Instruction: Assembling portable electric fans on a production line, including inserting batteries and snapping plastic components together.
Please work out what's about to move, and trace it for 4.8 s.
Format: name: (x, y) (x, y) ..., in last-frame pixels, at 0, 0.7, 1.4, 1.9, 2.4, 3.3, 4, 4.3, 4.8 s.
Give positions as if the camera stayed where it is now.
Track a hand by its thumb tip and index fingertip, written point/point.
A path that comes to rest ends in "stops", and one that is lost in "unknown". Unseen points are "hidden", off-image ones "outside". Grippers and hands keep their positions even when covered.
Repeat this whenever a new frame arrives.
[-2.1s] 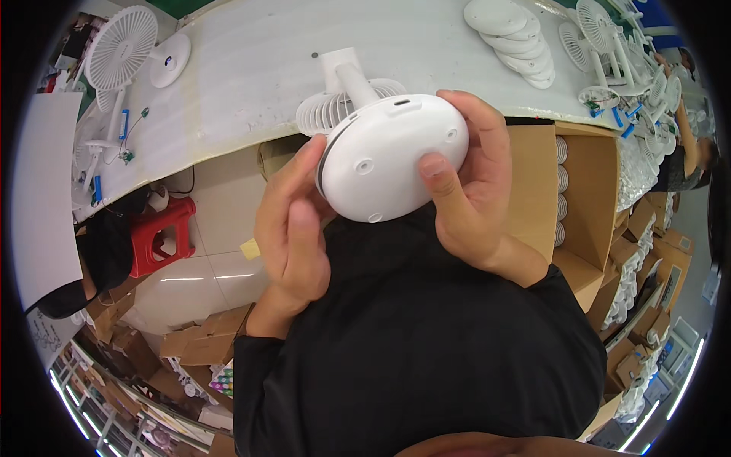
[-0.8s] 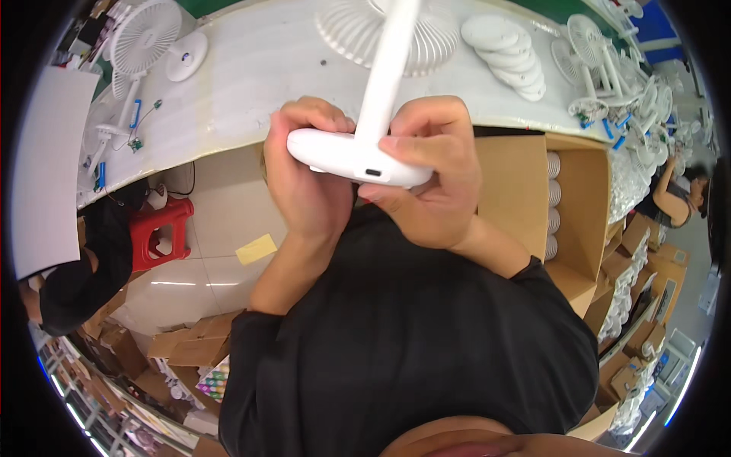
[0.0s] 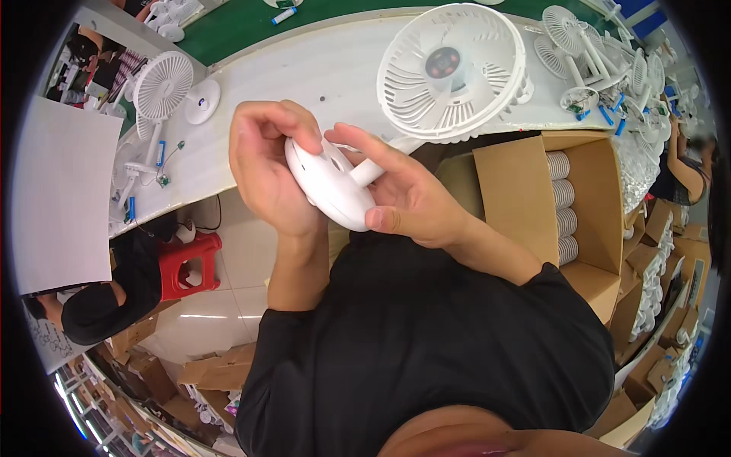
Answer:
white portable fan: (394, 143) (401, 145) (405, 148) (412, 153) (426, 156) (451, 122) (447, 138) (526, 147) (517, 132)
left hand: (252, 128)/(300, 136) (250, 146)/(308, 165) (255, 146)/(305, 172) (251, 131)/(307, 135) (266, 111)/(307, 109) (243, 92)/(266, 78) (277, 131)/(285, 126) (279, 136)/(287, 130) (276, 151)/(285, 143)
right hand: (359, 219)/(332, 136) (350, 238)/(316, 140) (337, 247)/(309, 140) (338, 204)/(321, 137) (341, 232)/(325, 140) (350, 159)/(353, 80) (449, 99)/(426, 84) (494, 128)/(482, 95) (440, 145)/(436, 74)

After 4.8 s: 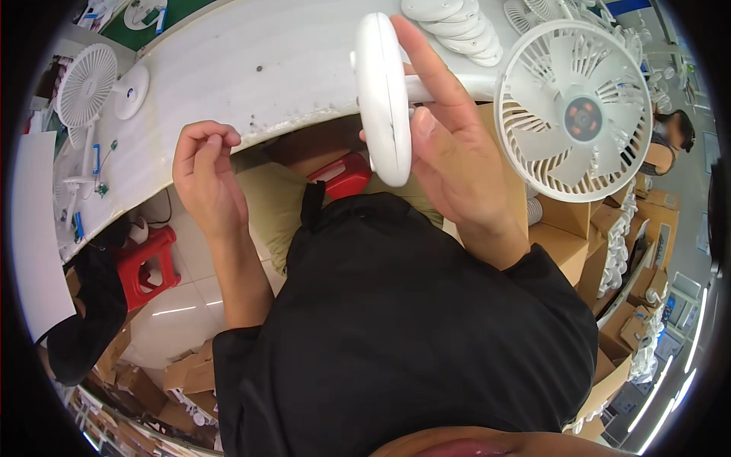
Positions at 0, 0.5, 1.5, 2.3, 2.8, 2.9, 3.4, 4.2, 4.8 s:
white portable fan: (491, 101) (455, 114) (407, 139) (373, 129) (351, 55) (384, 28) outside outside outside
white portable fan: (143, 14) (143, 14) (143, 14) (143, 14) (143, 14) (143, 14) (143, 14) outside (278, 94)
blue cylindrical battery: (161, 21) (161, 21) (161, 21) (161, 21) (161, 21) (161, 21) (161, 21) outside (301, 171)
left hand: (210, 141)/(219, 130) (222, 116)/(252, 77) (265, 128)/(311, 149) (173, 173)/(275, 168) (253, 64)/(294, 61) (215, 57)/(239, 53) (241, 101)/(238, 106) (244, 97)/(242, 98) (264, 84)/(255, 75)
right hand: (399, 118)/(392, 34) (369, 183)/(350, 24) (317, 210)/(299, 84) (306, 234)/(268, 88) (379, 110)/(366, 66) (412, 70)/(408, 30) outside outside (328, 78)/(319, 55)

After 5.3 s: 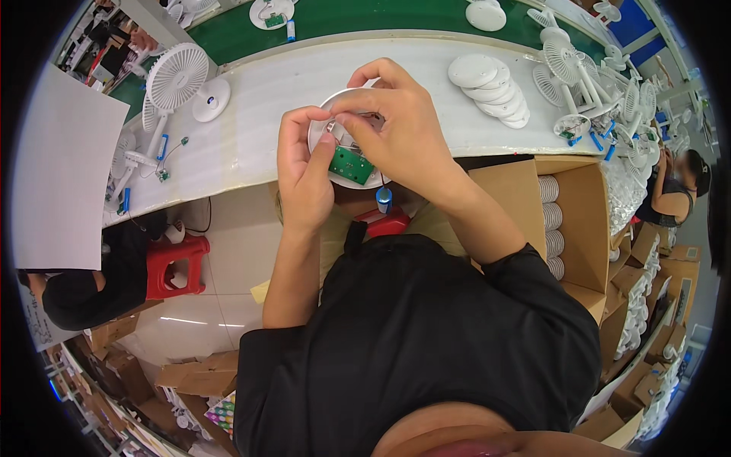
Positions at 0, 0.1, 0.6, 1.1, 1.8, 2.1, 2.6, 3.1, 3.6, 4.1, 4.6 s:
white portable fan: (348, 139) (349, 143) (354, 109) (358, 109) (364, 113) (361, 111) (344, 105) (321, 120) (319, 123) (311, 124) (308, 121)
blue cylindrical battery: (384, 199) (382, 193) (396, 149) (431, 97) (406, 78) (364, 109) (352, 106) (318, 119) (315, 122) (306, 123) (304, 121)
round white base cover: (472, 70) (472, 70) (472, 70) (472, 70) (472, 70) (472, 70) (472, 70) (459, 73) (447, 60) (403, 140) (449, 132)
left hand: (330, 134)/(325, 117) (328, 135)/(327, 118) (314, 116)/(317, 108) (322, 123)/(326, 118) (337, 127)/(338, 122) (333, 123)/(329, 119) (324, 126)/(310, 116) (284, 134)/(282, 123) (277, 132)/(266, 105) (270, 134)/(256, 107) (268, 129)/(255, 103)
right hand: (348, 122)/(339, 120) (349, 118)/(340, 113) (418, 137)/(411, 129) (433, 113)/(433, 100) (415, 109)/(416, 83) (394, 114)/(385, 92) (377, 124)/(366, 97) (465, 68)/(480, 64) (449, 72)/(458, 55) (423, 159)/(414, 150) (470, 130)/(462, 116)

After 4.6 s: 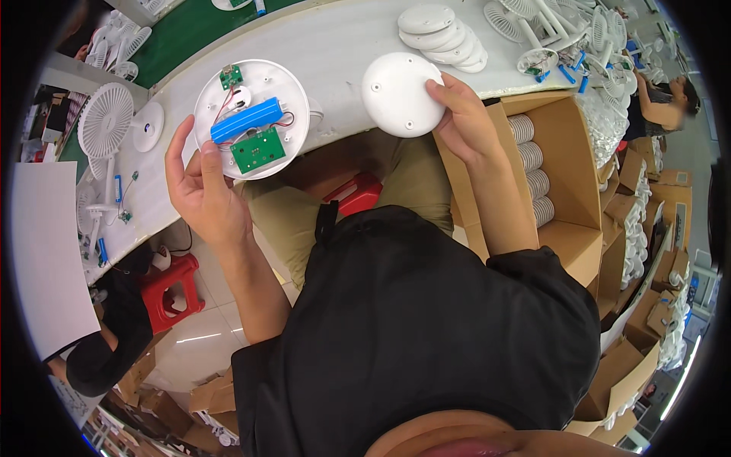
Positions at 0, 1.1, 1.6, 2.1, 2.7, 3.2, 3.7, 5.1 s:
white portable fan: (251, 119) (277, 123) (296, 124) (299, 142) (301, 164) (310, 167) (326, 143) (340, 168)
blue cylindrical battery: (246, 120) (275, 121) hidden hidden hidden hidden hidden hidden
round white base cover: (403, 95) (376, 173) (319, 141) (297, 161) (296, 182) (311, 194) (265, 211) (282, 255)
left hand: (209, 142)/(189, 119) (229, 151)/(208, 121) (273, 171)/(251, 144) (276, 220)/(251, 179) (273, 221)/(253, 183) (294, 227)/(282, 198) (201, 166)/(256, 164) (192, 201)/(253, 208)
right hand: (428, 86)/(417, 72) (413, 158)/(398, 119) (368, 104)/(368, 74) (350, 154)/(357, 108) (342, 183)/(335, 129) (337, 207)/(316, 150) (327, 204)/(301, 148) (312, 262)/(269, 181)

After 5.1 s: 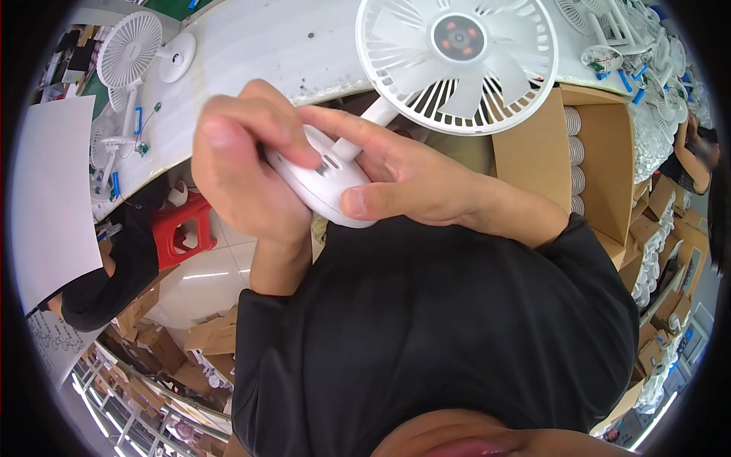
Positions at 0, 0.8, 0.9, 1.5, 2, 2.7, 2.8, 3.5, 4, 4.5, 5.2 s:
white portable fan: (394, 109) (415, 119) (426, 130) (439, 163) (398, 39) outside stops
white portable fan: hidden hidden hidden hidden outside outside outside outside (304, 75) (326, 76) (355, 44)
blue cylindrical battery: hidden hidden hidden hidden outside outside outside (353, 60) (308, 164) (351, 141) (468, 14)
round white base cover: (314, 197) (316, 189) (316, 188) (331, 190) (342, 122) hidden hidden hidden hidden hidden hidden
left hand: (209, 123)/(281, 140) (221, 147)/(301, 159) (221, 131)/(309, 147) (233, 138)/(348, 129) (275, 66)/(312, 71) (312, 54)/(295, 41) (316, 50)/(300, 37) (312, 31)/(294, 8) (281, 76)/(267, 64) (295, 82)/(297, 72) (318, 72)/(319, 64)
right hand: (340, 212)/(302, 117) (341, 226)/(306, 106) (349, 242)/(313, 100) (367, 244)/(361, 89) (356, 139)/(335, 75) outside outside outside (319, 54)/(301, 43) (323, 31)/(306, 19) (432, 46)/(437, 24)

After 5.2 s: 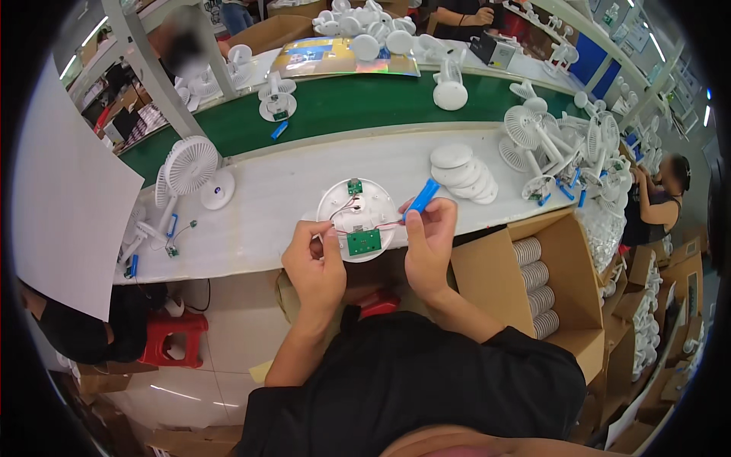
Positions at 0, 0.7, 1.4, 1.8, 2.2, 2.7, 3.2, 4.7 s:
white portable fan: (356, 219) (347, 213) (322, 230) (330, 232) (329, 235) (334, 238) (347, 237) (359, 253)
blue cylindrical battery: (421, 199) (341, 218) (350, 222) (345, 224) (349, 229) (335, 248) hidden hidden
round white base cover: (451, 155) (451, 155) (451, 155) (417, 145) (416, 170) (379, 237) (354, 246) (360, 269)
left hand: (330, 234)/(331, 229) (322, 222)/(317, 222) (301, 248)/(294, 237) (297, 248)/(290, 233) (300, 253)/(280, 223) (314, 267)/(292, 241) (330, 291)/(299, 260) (354, 293)/(348, 275)
right hand: (404, 216)/(408, 199) (365, 217)/(362, 204) (438, 162)/(444, 145) (427, 158)/(433, 139) (427, 186)/(430, 160) (409, 245)/(414, 203) (383, 248)/(386, 215) (367, 284)/(360, 257)

